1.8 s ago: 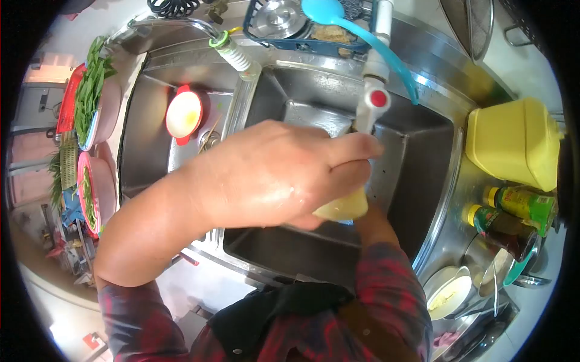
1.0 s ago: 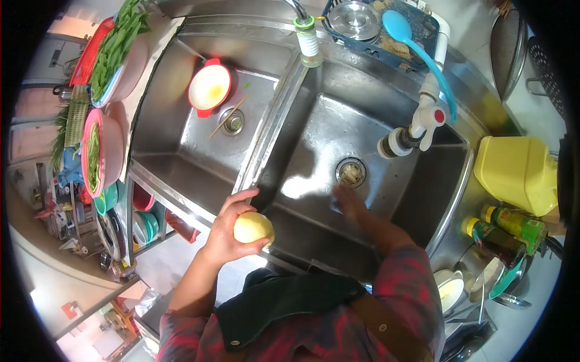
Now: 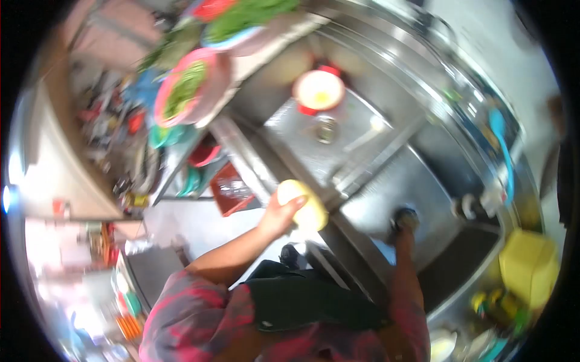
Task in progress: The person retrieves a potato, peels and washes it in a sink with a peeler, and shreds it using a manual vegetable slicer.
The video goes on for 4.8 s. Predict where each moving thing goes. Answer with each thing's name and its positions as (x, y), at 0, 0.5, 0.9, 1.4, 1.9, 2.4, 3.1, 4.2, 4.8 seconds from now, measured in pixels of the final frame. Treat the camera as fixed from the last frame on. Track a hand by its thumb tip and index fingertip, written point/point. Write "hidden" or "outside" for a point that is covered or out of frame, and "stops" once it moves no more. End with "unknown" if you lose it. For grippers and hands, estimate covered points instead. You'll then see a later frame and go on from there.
peeled potato: (303, 205) (214, 195) (191, 217) (190, 209) (221, 202) (206, 219) (139, 263) (129, 142) (135, 145)
metal sink strainer: (405, 219) (344, 197) (214, 186) (219, 174) (403, 221) hidden hidden hidden hidden
clump of potato peels: (408, 220) (342, 192) (205, 182) hidden hidden hidden hidden hidden hidden
left hand: (302, 199)/(303, 191) (196, 189)/(201, 189) (179, 208)/(181, 209) (175, 201)/(181, 202) (211, 194)/(219, 195) (186, 217)/(193, 216) (125, 266)/(129, 265) (102, 139)/(103, 138) (124, 86)/(127, 83)
right hand: (397, 231)/(401, 227) (329, 219)/(321, 212) (213, 186)/(213, 186) (221, 166)/(221, 167) (411, 227)/(413, 232) (321, 208)/(323, 198) (132, 223)/(131, 215) (115, 143)/(121, 139) (119, 140)/(127, 138)

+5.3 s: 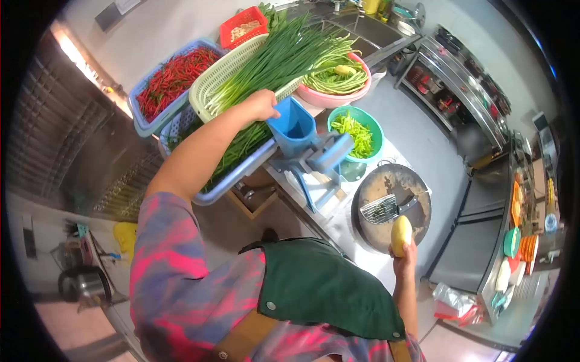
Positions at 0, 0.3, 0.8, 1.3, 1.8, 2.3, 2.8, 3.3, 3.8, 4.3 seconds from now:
peeled potato: (401, 235) (400, 215) (360, 136) (288, 130) (291, 135) (302, 138) stops
blue plastic slicer pusher: (292, 124) (292, 123) (276, 102) (252, 88) (270, 100) (270, 104) (276, 106) stops
blue and grey manual vegetable slicer: (316, 166) (316, 166) (316, 166) (316, 166) (316, 166) (317, 158) (317, 160) (320, 161) (304, 171) (304, 173)
left hand: (278, 117)/(271, 106) (277, 117)/(267, 110) (263, 89)/(260, 84) (230, 78)/(232, 71) (253, 86)/(253, 82) (274, 139)/(278, 122) (295, 126)/(276, 133) (296, 121)/(278, 131) (299, 117)/(278, 131) (301, 120)/(282, 133)
right hand: (407, 244)/(400, 232) (400, 220)/(397, 204) (352, 141)/(356, 118) (283, 132)/(288, 120) (292, 126)/(297, 124) (327, 143)/(346, 146) (336, 139)/(351, 147) (343, 132)/(350, 136) (315, 143)/(319, 144) (315, 138)/(317, 144)

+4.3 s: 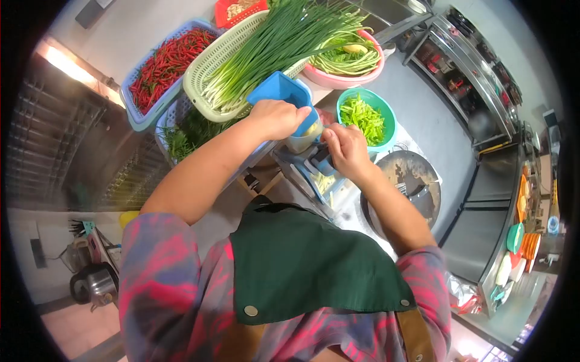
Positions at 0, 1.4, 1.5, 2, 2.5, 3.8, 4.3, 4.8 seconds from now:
blue plastic slicer pusher: (283, 98) (283, 99) (284, 99) (283, 100) (285, 102) (292, 105) stops
blue and grey manual vegetable slicer: (313, 165) (325, 158) (312, 161) (316, 159) (317, 161) (324, 159) (317, 165) (316, 164)
left hand: (309, 111)/(288, 124) (310, 113)/(289, 126) (312, 114)/(290, 127) (313, 118)/(292, 129) (312, 116)/(292, 127) (319, 119)/(294, 135) (322, 123)/(298, 134) (322, 124)/(297, 132)
right hand: (326, 134)/(328, 141) (375, 132)/(366, 139) (336, 135)/(335, 139) (329, 129)/(327, 135) (338, 128)/(340, 137) (354, 128)/(355, 129) (334, 132)/(337, 134) (332, 136)/(335, 137)

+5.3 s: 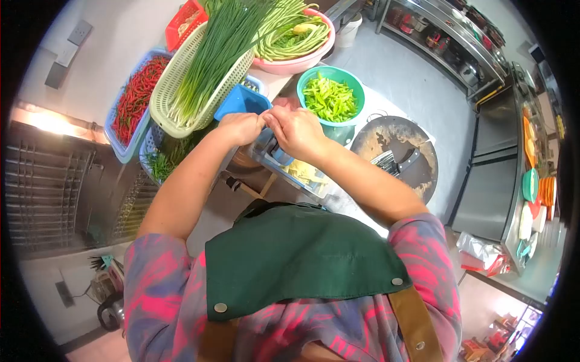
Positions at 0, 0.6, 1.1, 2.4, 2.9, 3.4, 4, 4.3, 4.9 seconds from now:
peeled potato: (304, 30) (304, 30) (304, 30) (304, 30) (299, 28) (299, 23) (265, 37) (242, 120) (251, 131)
blue plastic slicer pusher: (242, 105) (240, 106) (245, 107) (249, 105) (245, 107) (230, 93) (206, 87) (204, 94) (220, 100)
blue and grey manual vegetable slicer: (279, 155) (284, 155) (282, 157) (297, 146) (297, 146) (297, 146) (297, 146) (297, 146) (280, 152)
left hand: (269, 114)/(255, 129) (265, 117)/(257, 126) (270, 117)/(260, 130) (274, 126)/(271, 123) (270, 127)/(270, 118) (257, 116)/(255, 93) (203, 93)/(201, 83) (208, 93)/(207, 84) (245, 114)/(242, 104)
right hand: (271, 119)/(273, 119) (272, 112)/(283, 114) (270, 117)/(278, 118) (359, 59)/(358, 57) (304, 26)/(305, 22) (300, 24)/(304, 16) (290, 30)/(278, 14) (261, 113)/(243, 108) (279, 146)/(282, 140)

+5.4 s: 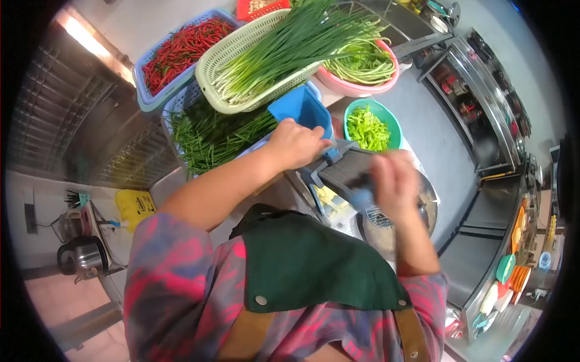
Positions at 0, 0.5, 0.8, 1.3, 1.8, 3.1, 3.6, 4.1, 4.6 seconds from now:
blue plastic slicer pusher: (302, 111) (304, 114) (303, 118) (302, 114) (313, 115) (314, 119) (314, 119) (314, 119) (306, 113)
blue and grey manual vegetable slicer: (340, 176) (341, 188) (381, 226) (373, 221) (354, 183) (342, 193) (337, 188) (343, 193) (340, 189)
left hand: (326, 144)/(314, 139) (324, 145)/(315, 142) (328, 151)/(323, 143) (325, 150)/(324, 141) (336, 136)/(325, 139) (333, 147)/(323, 142) (331, 148)/(322, 140) (327, 153)/(320, 142) (319, 147)/(310, 134)
right hand: (372, 159)/(376, 168) (357, 159)/(359, 161) (396, 177)/(394, 177) (390, 167)/(390, 169) (394, 163)/(393, 169) (356, 151)/(360, 156) (349, 152)/(353, 156) (351, 156)/(352, 159) (350, 149)/(351, 147)

